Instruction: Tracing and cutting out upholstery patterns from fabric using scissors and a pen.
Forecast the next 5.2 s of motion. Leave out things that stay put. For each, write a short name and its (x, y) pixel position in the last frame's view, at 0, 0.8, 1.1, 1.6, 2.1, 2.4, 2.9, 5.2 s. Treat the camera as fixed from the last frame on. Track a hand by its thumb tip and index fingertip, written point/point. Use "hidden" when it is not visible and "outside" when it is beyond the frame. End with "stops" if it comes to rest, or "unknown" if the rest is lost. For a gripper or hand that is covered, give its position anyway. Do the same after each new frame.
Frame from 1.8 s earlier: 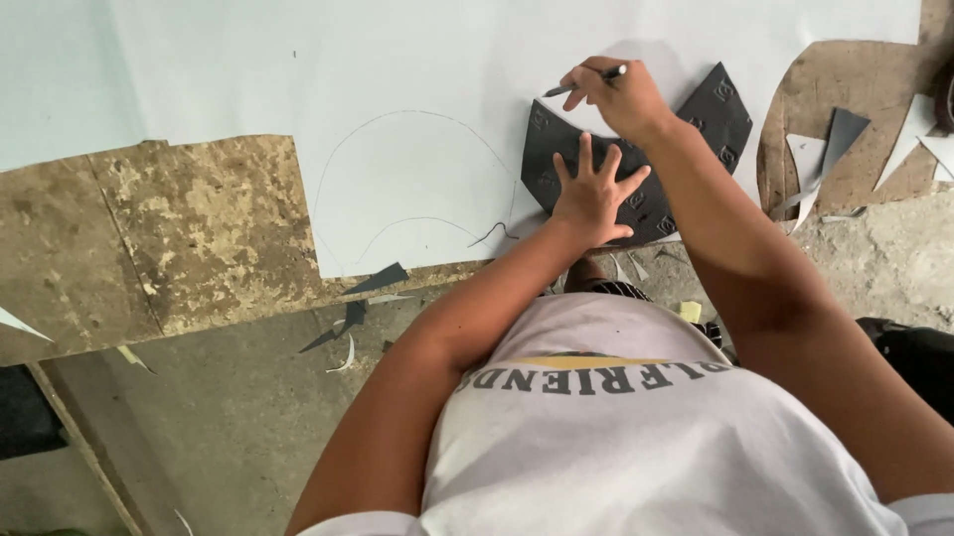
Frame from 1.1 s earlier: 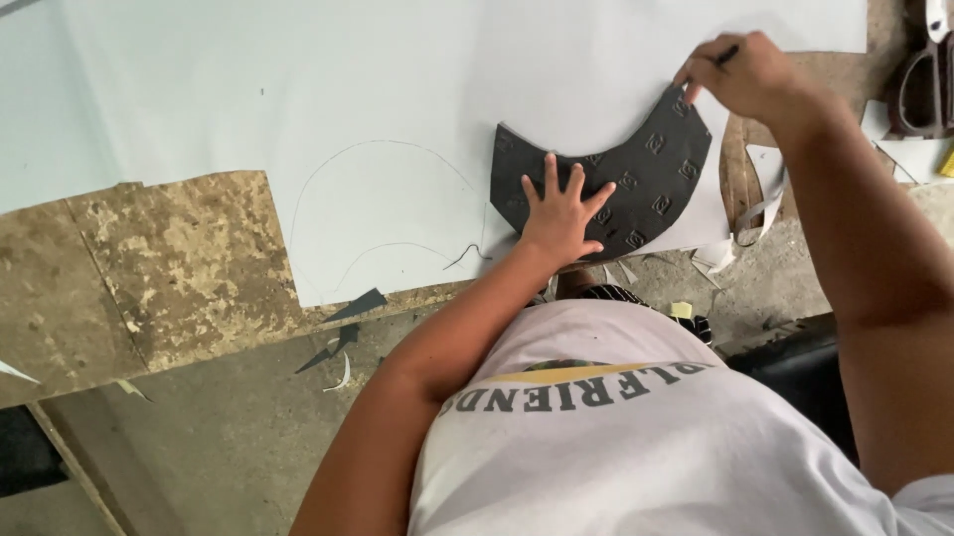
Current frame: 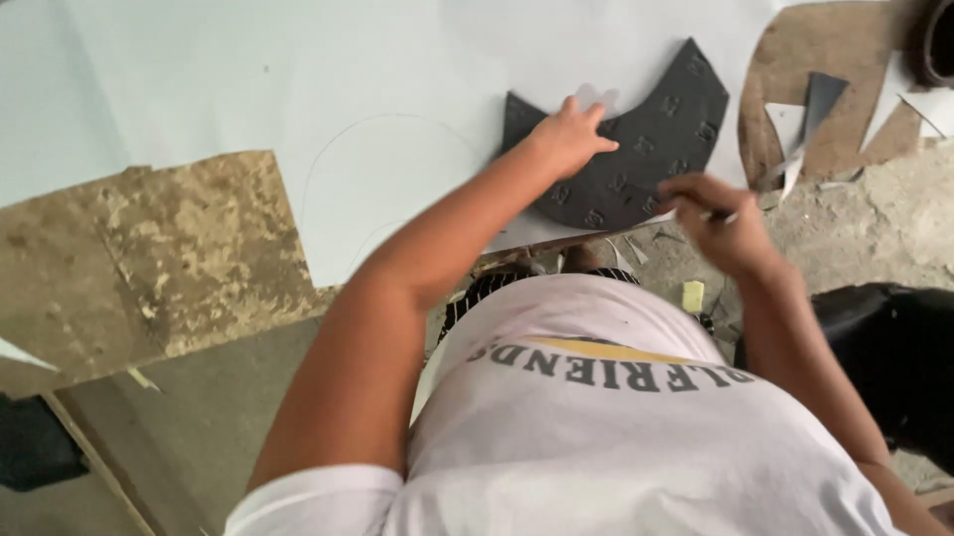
black pen: (698, 213) (549, 225) (501, 229) (515, 226) (632, 243) (723, 193) (769, 105) hidden
left hand: (574, 139)/(617, 147) (592, 146)/(608, 134) (573, 133)/(609, 145) (533, 173)/(602, 140) (532, 173)/(604, 145) (542, 152)/(604, 144) (545, 153)/(605, 143) (497, 241)/(474, 210)
right hand: (682, 203)/(665, 189) (478, 184)/(478, 183) (492, 225)/(491, 212) (502, 218)/(497, 203) (631, 240)/(616, 236) (735, 188)/(711, 196) (772, 108)/(751, 113) unknown

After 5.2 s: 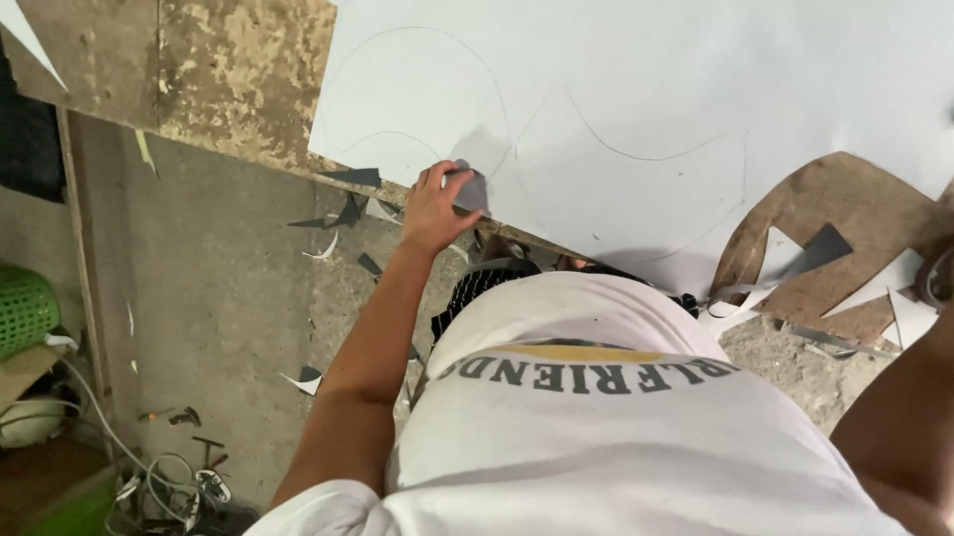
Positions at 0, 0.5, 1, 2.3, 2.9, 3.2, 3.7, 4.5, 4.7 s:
large dark-handled scissors: hidden hidden (548, 287) (431, 244) (425, 232) (433, 216) (457, 203) (474, 171) (475, 169)
pale crescent-shaped fabric piece: (414, 82) (414, 82) (414, 82) (414, 82) (414, 82) (412, 95) (392, 84) (382, 86) (376, 83)
large pale fabric sheet: (566, 30) (566, 30) (566, 30) (566, 30) (566, 30) outside outside outside outside
left hand: (474, 212)/(470, 174) (458, 180)/(475, 150) (418, 239)/(426, 237) (441, 211)/(443, 207) (430, 208)/(427, 204) (426, 207)/(426, 204) (429, 158)/(438, 139) (456, 174)/(460, 150) (453, 178)/(453, 151)

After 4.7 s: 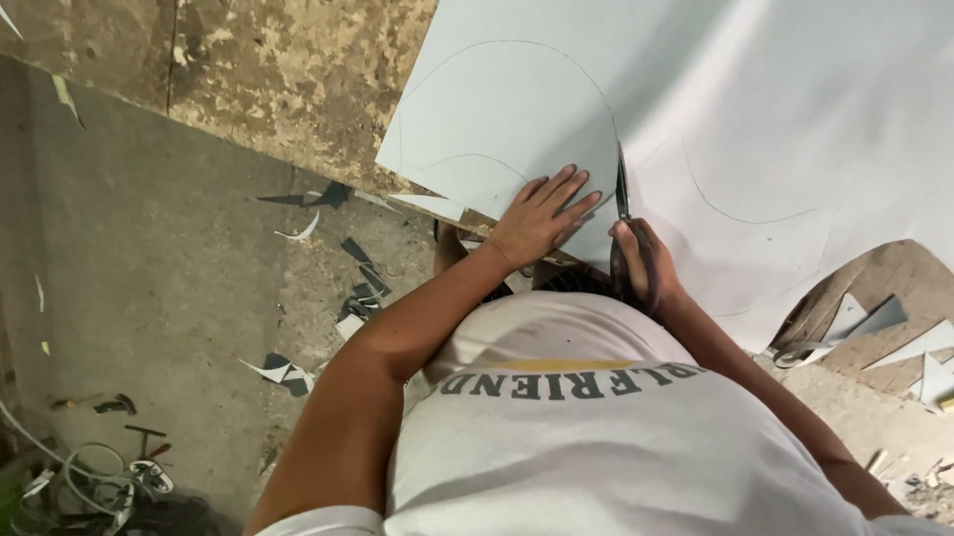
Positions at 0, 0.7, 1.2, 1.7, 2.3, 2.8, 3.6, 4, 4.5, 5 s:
large dark-handled scissors: (625, 220) (633, 171) (624, 134) (622, 94) (579, 40) (513, 23) (441, 26) (419, 59) (790, 181) (688, 315)
pale crescent-shaped fabric piece: (504, 101) (495, 108) (492, 111) (493, 106) (497, 109) (491, 110) (498, 111) (513, 103) (510, 110) (628, 172)
left hand: (585, 221)/(601, 197) (582, 227)/(598, 203) (579, 228)/(590, 206) (579, 225)/(590, 205) (575, 224)/(592, 204) (574, 224)/(591, 203) (573, 227)/(591, 206) (578, 229)/(594, 206) (564, 95)/(568, 31) (635, 147)/(629, 126)
right hand: (619, 221)/(609, 232) (621, 172)/(619, 195) (614, 132)/(627, 163) (608, 98)/(629, 123) (572, 66)/(596, 69) (508, 52)/(526, 55) (451, 67)/(460, 51) (418, 104)/(414, 73) (761, 183)/(758, 198) (660, 310)/(685, 307)

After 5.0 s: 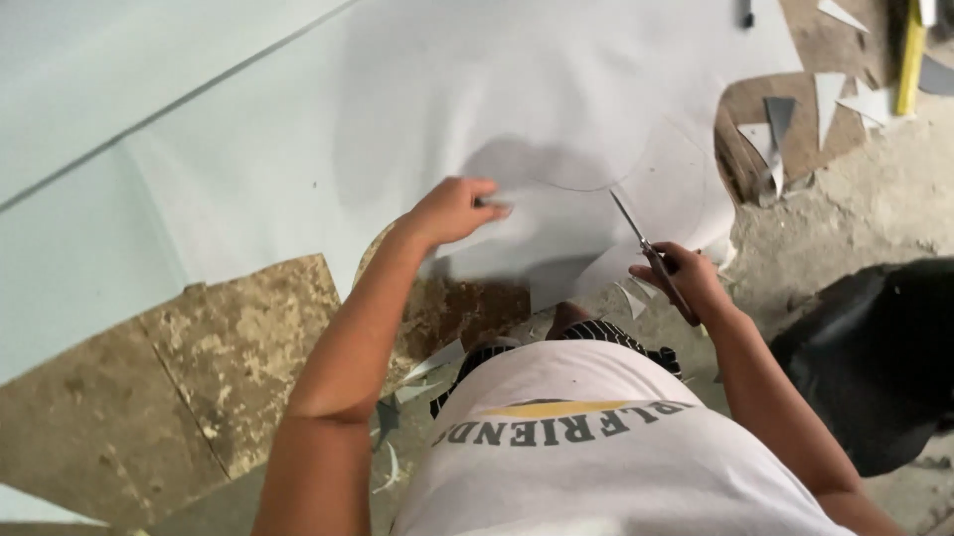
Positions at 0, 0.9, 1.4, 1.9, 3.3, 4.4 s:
large dark-handled scissors: (653, 256) (632, 267) (638, 260) (650, 262) (632, 273) (689, 287)
pale crescent-shaped fabric piece: (514, 223) (528, 200) (536, 219) (543, 233) (525, 179) (567, 174)
left hand: (494, 213)/(481, 206) (538, 241)/(514, 247) (539, 265)/(500, 262) (538, 277)/(512, 262) (518, 194)/(486, 160) (572, 210)/(515, 145)
right hand: (633, 273)/(648, 253) (630, 256)/(615, 272) (631, 252)/(622, 272) (641, 245)/(633, 269) (633, 287)/(614, 282) (701, 336)/(673, 293)

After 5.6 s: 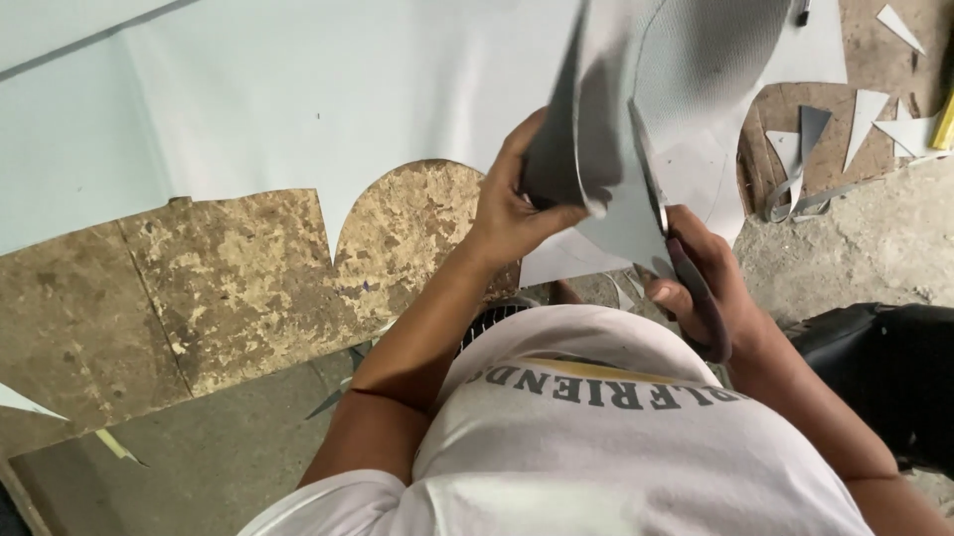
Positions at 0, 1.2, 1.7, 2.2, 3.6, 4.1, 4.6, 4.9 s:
large dark-handled scissors: (671, 238) (675, 249) (616, 261) (572, 251) (776, 174) outside (791, 194) (785, 193)
pale crescent-shaped fabric piece: (596, 134) (599, 113) (547, 142) (511, 171) (699, 160) outside (863, 17) (863, 17)
left hand: (595, 209)/(549, 110) (590, 214)/(534, 129) (551, 259)/(500, 181) (531, 288)/(492, 221) (679, 275)/(651, 209) (863, 29)/outside (716, 209)/(710, 159) (741, 205)/(713, 149)
right hand: (652, 287)/(644, 238) (660, 287)/(653, 244) (585, 285)/(581, 250) (545, 265)/(547, 194) (744, 174)/(736, 167) outside (779, 196)/(781, 213) (769, 190)/(763, 206)

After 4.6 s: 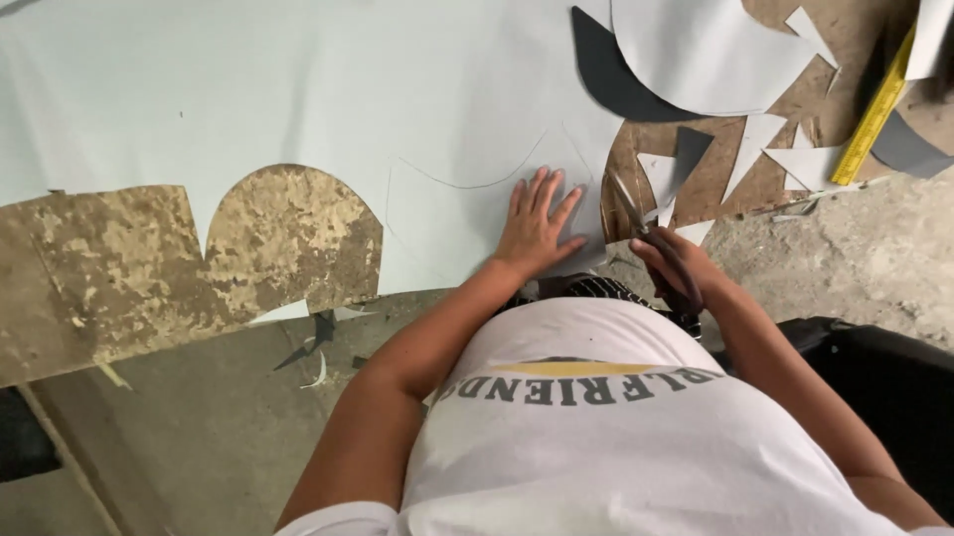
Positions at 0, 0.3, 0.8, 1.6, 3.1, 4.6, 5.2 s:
large dark-handled scissors: (650, 238) (631, 241) (615, 232) (596, 186) (506, 160) (606, 111) (559, 273)
pale fabric piece with traced outline: (470, 231) (470, 231) (469, 236) (476, 237) (433, 278) (413, 248) (428, 196)
left hand: (586, 241)/(582, 189) (609, 241)/(578, 181) (585, 217)/(592, 206) (574, 216)/(580, 202) (561, 235)/(548, 206) (468, 269)/(455, 272) (377, 271)/(382, 269)
right hand: (632, 240)/(644, 255) (608, 238)/(618, 248) (600, 234)/(610, 248) (573, 190)/(588, 199) (487, 174)/(528, 171) (531, 100)/(550, 117) (545, 274)/(548, 277)

